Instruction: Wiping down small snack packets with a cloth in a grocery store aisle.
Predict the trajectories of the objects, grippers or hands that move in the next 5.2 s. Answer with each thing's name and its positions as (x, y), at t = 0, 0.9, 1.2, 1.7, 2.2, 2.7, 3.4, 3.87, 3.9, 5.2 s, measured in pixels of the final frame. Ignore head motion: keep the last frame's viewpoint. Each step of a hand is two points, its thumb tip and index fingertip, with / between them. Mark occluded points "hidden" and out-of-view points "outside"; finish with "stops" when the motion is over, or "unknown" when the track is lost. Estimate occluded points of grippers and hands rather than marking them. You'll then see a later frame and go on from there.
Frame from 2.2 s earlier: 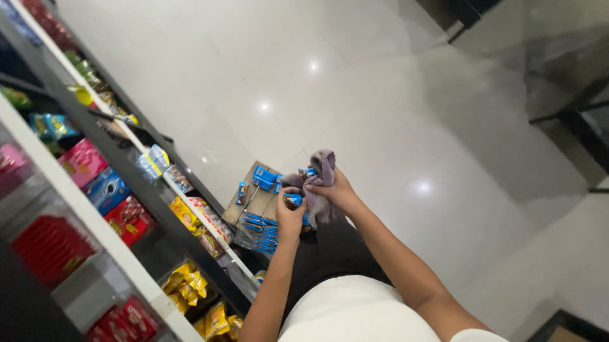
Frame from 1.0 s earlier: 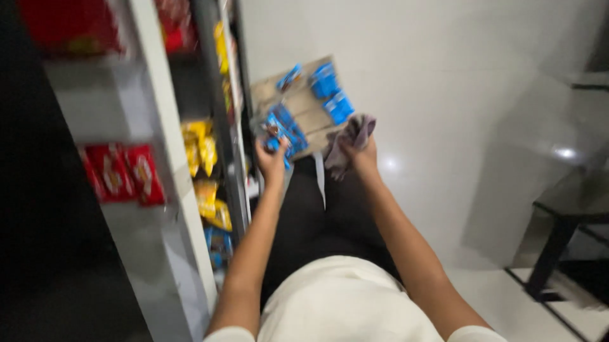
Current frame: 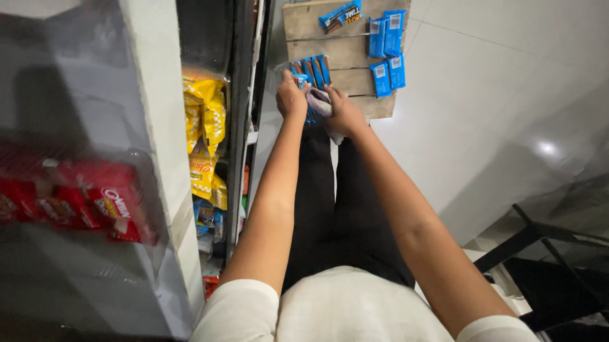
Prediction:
purple-grey cloth: (320, 102) (384, 134) (452, 182) outside outside outside outside (544, 339) (543, 339) (559, 233)
blue snack packet: (301, 82) (351, 130) (442, 174) (487, 254) outside outside outside (554, 301) (551, 298) (494, 210)
left hand: (308, 86)/(293, 79) (355, 118)/(352, 112) (453, 192)/(445, 170) outside outside outside/(586, 300) (569, 335)/(593, 294) (552, 324)/(540, 270) (548, 323)/(534, 269) (484, 232)/(504, 205)
right hand: (325, 120)/(323, 87) (373, 144)/(404, 107) (415, 191)/(451, 162) outside outside outside outside outside/(552, 270) (529, 340)/(556, 268) (545, 215)/(562, 198)

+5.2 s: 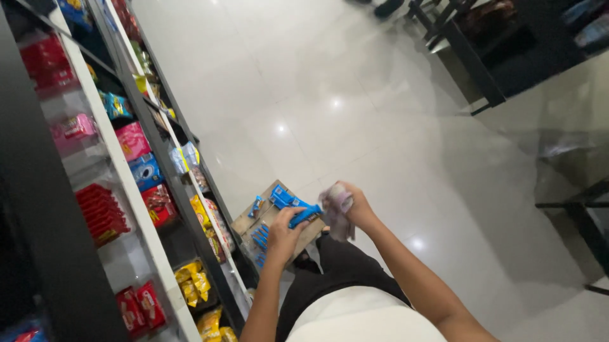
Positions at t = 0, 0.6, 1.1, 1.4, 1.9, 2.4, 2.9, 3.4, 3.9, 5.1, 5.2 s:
purple-grey cloth: (337, 207) (312, 199) (291, 213) (283, 216) (271, 232) (278, 223) (274, 225) (280, 228) (293, 202) (315, 211) (311, 215)
blue snack packet: (304, 216) (275, 234) (246, 228) (246, 222) (252, 234) (239, 227) (246, 220) (252, 227) hidden hidden hidden
blue snack packet: (256, 206) (256, 206) (256, 206) (256, 206) (256, 206) (256, 206) (256, 206) (256, 206) (258, 202) (280, 220) (293, 219)
blue snack packet: (278, 199) (278, 199) (278, 199) (278, 199) (278, 199) (278, 199) (278, 199) (278, 199) (278, 199) (289, 224) (300, 211)
left hand: (310, 225)/(306, 211) (283, 234)/(273, 232) (253, 228)/(243, 234) (250, 224)/(240, 224) (261, 236)/(254, 234) (246, 227)/(233, 230) (251, 226)/(249, 229) (258, 228)/(250, 231) (261, 210)/(250, 203) (286, 211)/(276, 212) (302, 212)/(296, 208)
right hand: (323, 205)/(326, 196) (305, 200)/(309, 191) (283, 218)/(281, 205) (279, 220)/(276, 204) (270, 237)/(265, 233) (276, 227)/(274, 217) (271, 228)/(272, 220) (273, 235)/(273, 224) (292, 208)/(294, 192) (315, 211)/(319, 206) (288, 216)/(304, 208)

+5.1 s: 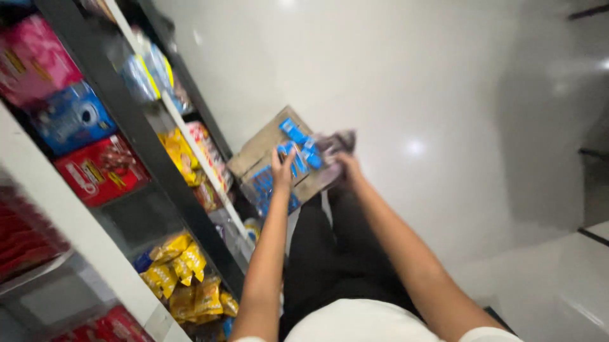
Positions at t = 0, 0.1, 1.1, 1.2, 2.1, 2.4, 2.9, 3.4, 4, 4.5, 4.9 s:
purple-grey cloth: (334, 152) (330, 166) (447, 265) (454, 264) (474, 277) (491, 281) (466, 281) (467, 285) (428, 276) (391, 268) (417, 243)
blue snack packet: (286, 152) (307, 166) (422, 341) (431, 339) outside outside outside outside (368, 340) (339, 303) (319, 324)
blue snack packet: (298, 163) (323, 168) outside outside outside outside outside outside outside outside (360, 340)
left hand: (296, 148)/(282, 145) (319, 161)/(311, 151) (423, 269)/(406, 241) (431, 272)/(416, 246) (444, 289)/(442, 262) (454, 296)/(444, 270) (444, 295)/(422, 261) (413, 290)/(397, 262) (384, 259)/(366, 239) (356, 241)/(341, 213) (344, 246)/(326, 225)
right hand: (334, 154)/(340, 145) (299, 166)/(321, 151) (430, 258)/(450, 229) (442, 249)/(455, 230) (459, 264)/(474, 245) (504, 273)/(515, 246) (447, 284)/(456, 254) (452, 282)/(459, 241) (413, 296)/(417, 231) (368, 274)/(371, 245) (410, 242)/(427, 209)

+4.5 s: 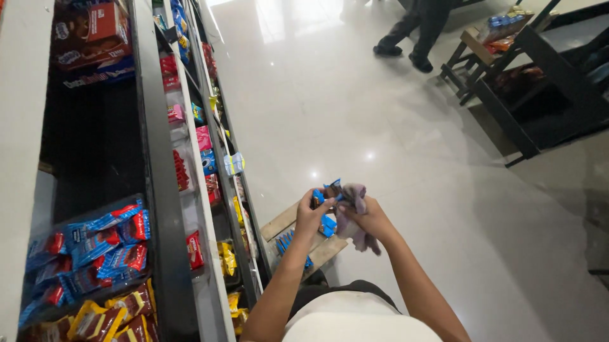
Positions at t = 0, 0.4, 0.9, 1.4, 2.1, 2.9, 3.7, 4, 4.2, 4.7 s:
purple-grey cloth: (354, 213) (366, 197) (359, 200) (342, 211) (327, 229) (319, 230) (312, 239) (318, 234) (328, 242) (365, 241)
blue snack packet: (318, 199) (308, 196) (327, 199) (310, 198) (299, 229) (277, 233) (282, 233) (288, 239) (318, 237) (340, 243)
blue snack packet: (334, 191) (323, 190) (340, 192) (330, 189) (308, 218) (281, 225) stops
left hand: (333, 200)/(325, 192) (325, 198)/(316, 190) (341, 203)/(337, 194) (325, 199)/(316, 194) (306, 222)/(300, 222) (281, 230)/(275, 232) (287, 232)/(277, 231) (296, 232)/(287, 238) (317, 240)/(318, 240) (358, 251)/(358, 247)
right hand: (340, 212)/(342, 204) (358, 189)/(368, 180) (345, 187)/(354, 181) (326, 206)/(335, 193) (315, 231)/(320, 223) (315, 230)/(317, 228) (309, 239)/(309, 235) (312, 233)/(316, 226) (319, 247)/(326, 238) (355, 238)/(364, 229)

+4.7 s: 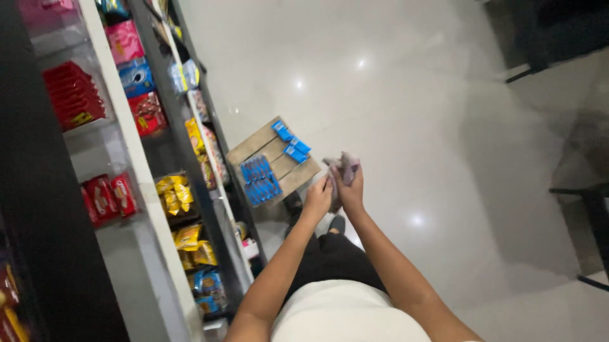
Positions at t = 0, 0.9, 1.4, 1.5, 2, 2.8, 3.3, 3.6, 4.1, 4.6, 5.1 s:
purple-grey cloth: (341, 173) (422, 230) (432, 224) (440, 221) (441, 227) (364, 236) (311, 200) (300, 189) (296, 182) (287, 184) (316, 174)
blue snack packet: (311, 170) (395, 207) (418, 207) (425, 208) (413, 230) (351, 210) (290, 193) (248, 179) (251, 170) (254, 172) (239, 186)
left hand: (331, 183)/(332, 177) (396, 210)/(390, 192) (414, 219)/(412, 205) (418, 220)/(414, 205) (416, 231)/(418, 210) (352, 222)/(344, 209) (300, 202)/(286, 196) (254, 185)/(245, 184) (254, 176)/(243, 168) (252, 176)/(247, 171) (295, 166)/(278, 165)
right hand: (328, 168)/(342, 157) (402, 221)/(416, 199) (420, 210)/(443, 194) (437, 214)/(459, 203) (435, 216)/(446, 201) (353, 240)/(358, 221) (294, 212)/(301, 195) (295, 191)/(298, 184) (290, 185)/(291, 179) (283, 190)/(283, 181) (312, 178)/(319, 166)

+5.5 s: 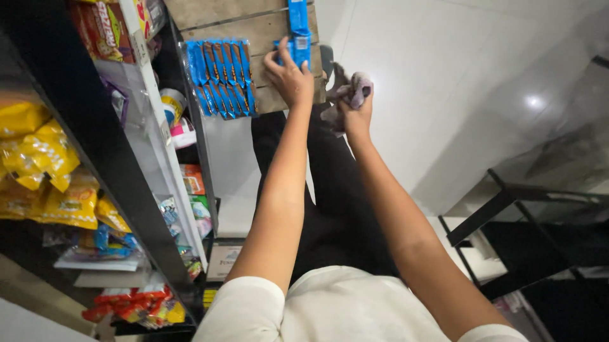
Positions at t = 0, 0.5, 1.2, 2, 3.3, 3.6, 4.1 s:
purple-grey cloth: (348, 95) (355, 94) (357, 212) outside outside outside outside
pair of blue snack packets: (294, 52) (294, 73) hidden hidden hidden hidden hidden
left hand: (300, 68)/(287, 38) (306, 71)/(291, 50) (287, 215)/(276, 177) unknown
right hand: (339, 103)/(355, 80) (352, 104)/(362, 74) (314, 240)/(338, 164) outside outside outside outside

